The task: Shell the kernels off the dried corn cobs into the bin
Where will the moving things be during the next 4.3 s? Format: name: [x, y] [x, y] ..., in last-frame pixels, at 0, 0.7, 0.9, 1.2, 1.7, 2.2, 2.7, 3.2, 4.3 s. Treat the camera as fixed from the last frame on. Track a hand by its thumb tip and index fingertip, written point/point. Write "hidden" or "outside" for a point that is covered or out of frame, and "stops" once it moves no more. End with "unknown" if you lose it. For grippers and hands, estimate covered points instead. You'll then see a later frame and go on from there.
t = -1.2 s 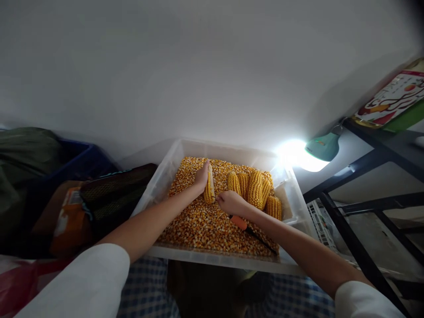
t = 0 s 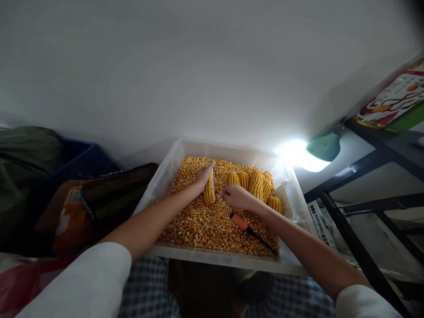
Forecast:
right hand: [222, 194]/[225, 201] [221, 199]/[224, 205] [220, 199]/[223, 205] [221, 205]/[221, 206] [219, 204]/[220, 206] [217, 201]/[219, 207] [217, 201]/[220, 206] [215, 199]/[219, 206] [216, 193]/[218, 201]

